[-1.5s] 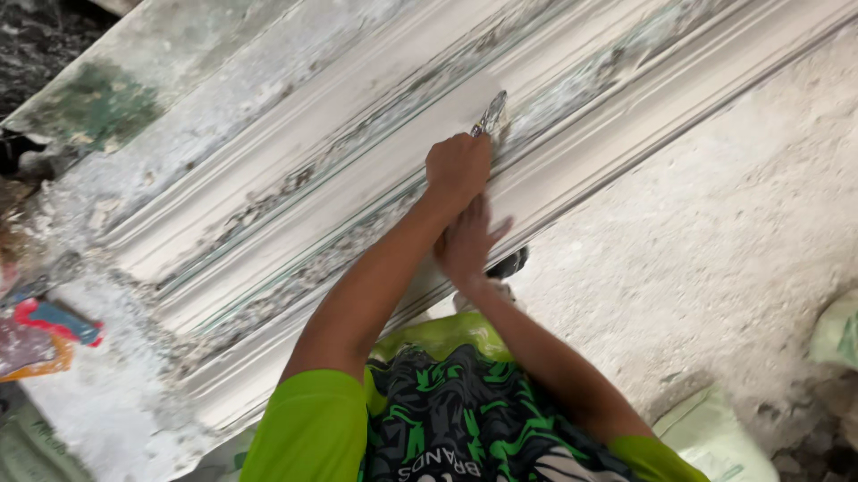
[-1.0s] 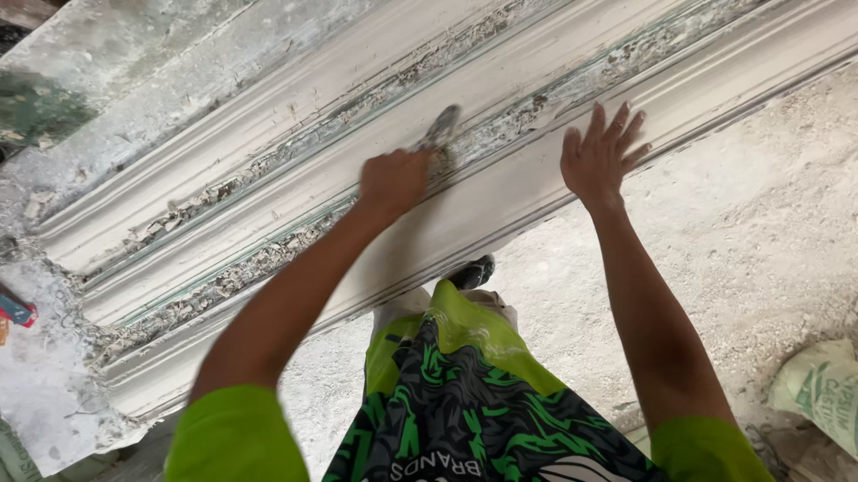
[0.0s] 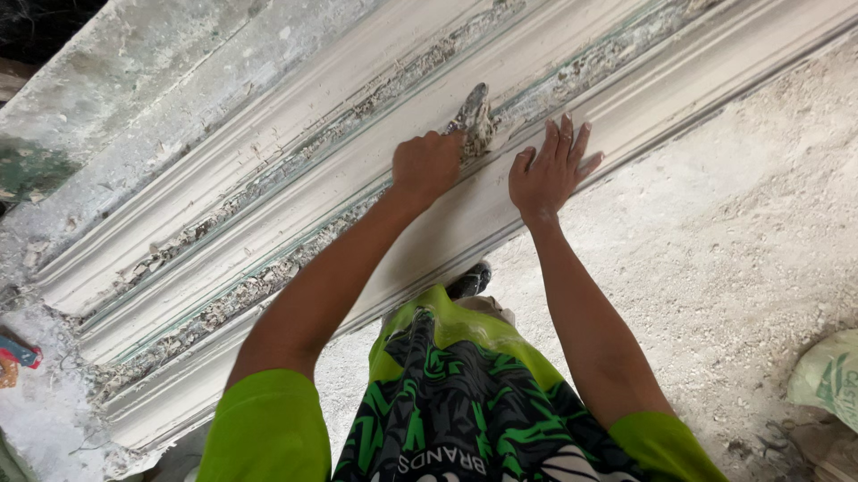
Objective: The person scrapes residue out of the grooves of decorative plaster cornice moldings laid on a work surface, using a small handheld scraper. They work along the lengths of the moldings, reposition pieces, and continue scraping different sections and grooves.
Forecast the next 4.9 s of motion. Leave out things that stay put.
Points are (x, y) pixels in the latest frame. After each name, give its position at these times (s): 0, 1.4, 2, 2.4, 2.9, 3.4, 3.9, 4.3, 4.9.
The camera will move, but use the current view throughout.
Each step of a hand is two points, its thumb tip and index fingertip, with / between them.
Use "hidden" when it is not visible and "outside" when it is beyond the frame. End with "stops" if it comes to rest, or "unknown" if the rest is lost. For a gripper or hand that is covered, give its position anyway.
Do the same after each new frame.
small metal scraper with patterned handle: (466, 116) (485, 100) (492, 96) (504, 86) (545, 57) (564, 43) (575, 45) (623, 19) outside
left hand: (441, 156)/(452, 143) (458, 143)/(470, 129) (490, 127)/(493, 123) (510, 116)/(506, 111) (529, 97)/(530, 94) (539, 89)/(544, 74) (580, 69)/(583, 57) (629, 46)/(634, 30) (693, 4)/outside
right hand: (532, 149)/(551, 120) (528, 155)/(547, 126) (524, 159)/(546, 128) (530, 169)/(554, 131) (684, 80)/(706, 49) outside outside outside outside

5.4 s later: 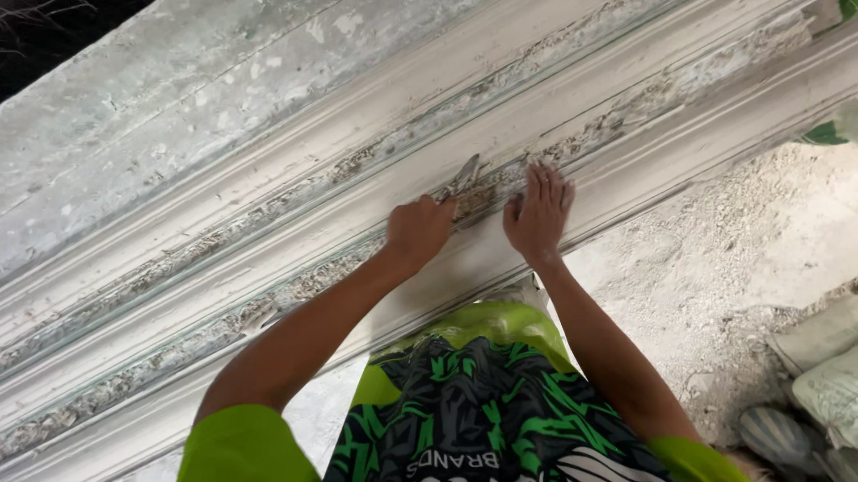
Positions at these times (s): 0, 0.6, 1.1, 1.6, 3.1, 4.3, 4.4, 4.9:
small metal scraper with patterned handle: (457, 181) (466, 175) (511, 153) (522, 153) (494, 277) (295, 468) (275, 469) outside
left hand: (453, 211)/(458, 200) (459, 207)/(464, 191) (487, 194)/(497, 177) (517, 188)/(525, 170) (514, 276)/(512, 272) (311, 470)/(315, 457) (292, 470)/(297, 456) outside/(202, 481)
right hand: (516, 198)/(532, 167) (606, 127)/(621, 93) (604, 127)/(619, 92) (611, 123)/(627, 88) (556, 225)/(549, 222) (285, 432)/(288, 424) (260, 434)/(266, 426) (196, 447)/(207, 436)

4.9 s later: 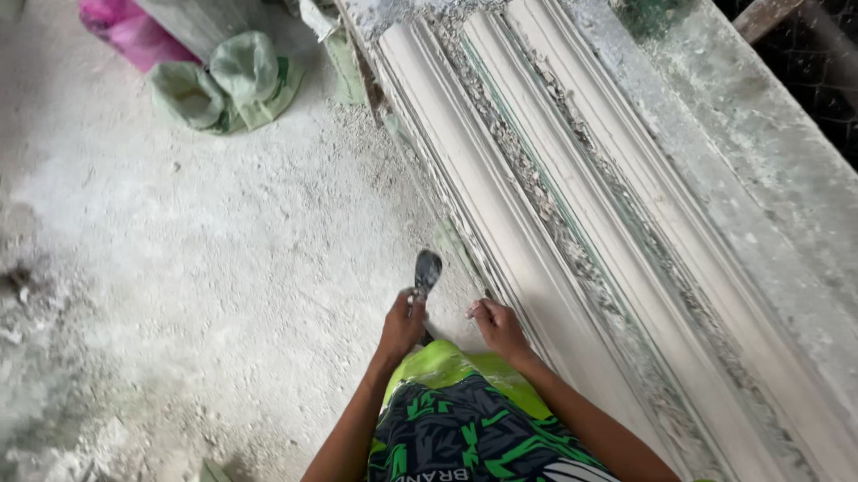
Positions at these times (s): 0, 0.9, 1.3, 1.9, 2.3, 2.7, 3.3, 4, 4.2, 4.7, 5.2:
small metal scraper with patterned handle: (424, 280) (477, 162) (481, 157) (452, 112) (448, 91) (447, 87) (436, 71) (434, 67) (451, 126) (455, 144) (480, 172)
left hand: (422, 301)/(418, 294) (457, 165)/(472, 148) (454, 165)/(468, 147) (439, 116)/(440, 109) (437, 101)/(438, 93) (433, 96)/(436, 89) (418, 67)/(426, 51) (414, 70)/(431, 66) (434, 117)/(455, 116) (440, 125)/(457, 142) (473, 153)/(485, 169)
right hand: (471, 306)/(469, 307) (480, 181)/(488, 168) (479, 167)/(484, 154) (450, 121)/(455, 114) (445, 101)/(453, 94) (445, 98)/(454, 94) (434, 79)/(443, 69) (448, 173)/(475, 171) (476, 255)/(513, 265) (504, 323)/(550, 376) (495, 308)/(534, 360)

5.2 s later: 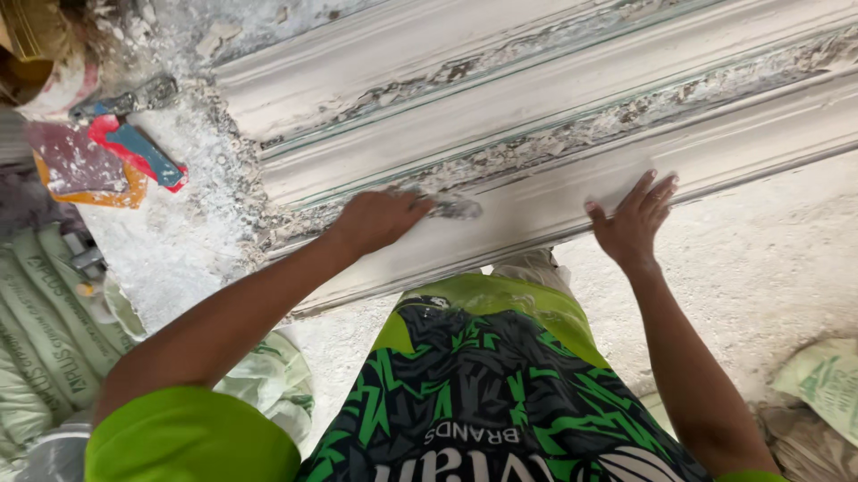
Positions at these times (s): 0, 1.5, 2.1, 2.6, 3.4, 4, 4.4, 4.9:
small metal scraper with patterned handle: (442, 206) outside outside outside outside outside outside outside
left hand: (418, 212)/(438, 199) outside outside outside outside outside outside outside
right hand: (586, 204)/(655, 173) outside outside outside outside outside outside outside

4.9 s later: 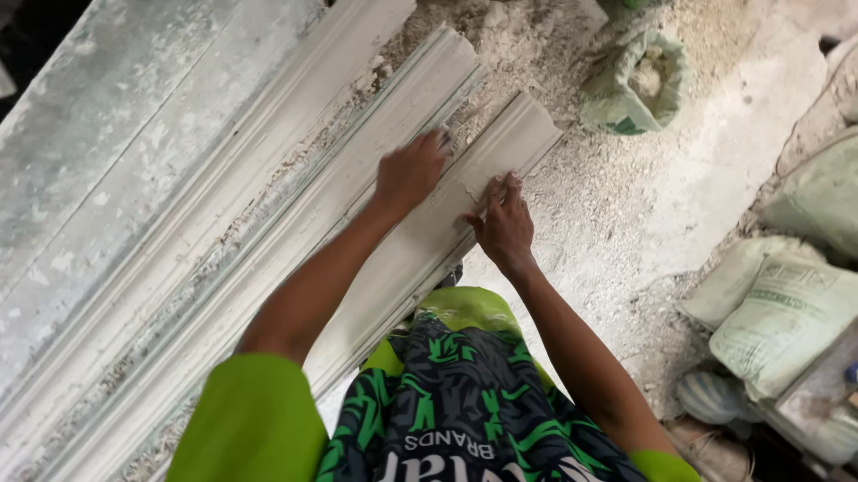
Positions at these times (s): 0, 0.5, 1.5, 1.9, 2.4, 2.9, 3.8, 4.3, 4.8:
small metal scraper with patterned handle: (444, 139) (258, 471) outside outside outside outside outside outside outside
left hand: (446, 155)/(438, 130) (289, 461)/(278, 465) outside outside outside outside outside outside outside
right hand: (464, 218)/(499, 174) (465, 192)/(466, 168) outside outside outside outside outside outside outside

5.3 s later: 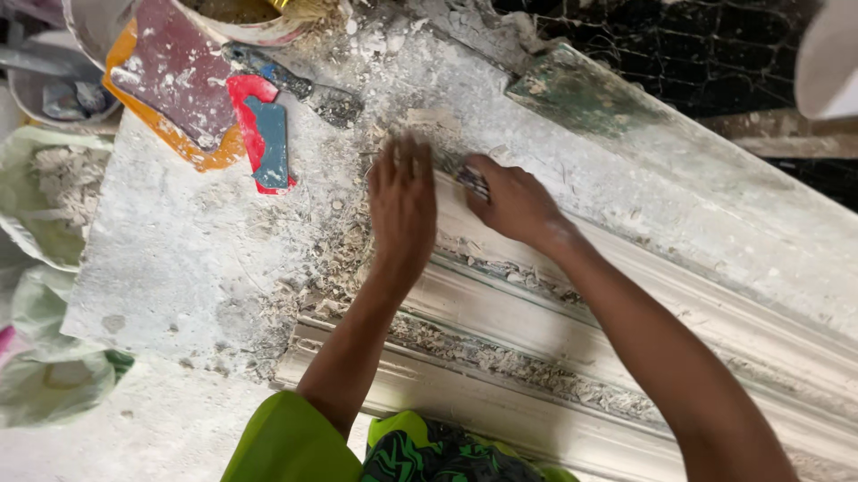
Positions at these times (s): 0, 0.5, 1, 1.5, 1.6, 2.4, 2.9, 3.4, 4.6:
small metal scraper with patterned handle: (468, 178) (457, 20) (445, 92) (461, 188) (435, 176) (424, 159) (505, 195) (542, 212) (582, 228)
left hand: (423, 176)/(422, 149) (450, 70)/(440, 43) (420, 119)/(422, 103) (413, 183)/(444, 171) (380, 168)/(419, 162) (362, 138)/(413, 139) (447, 172)/(486, 169) (503, 193)/(529, 191) (557, 216)/(584, 217)
right hand: (471, 196)/(473, 161) (539, 272)/(553, 231) (619, 350)/(635, 331) (647, 336)/(666, 319) (646, 338)/(664, 319) (644, 339)/(660, 318) (643, 337)/(661, 317) (642, 337)/(660, 318) (626, 319)/(651, 304)

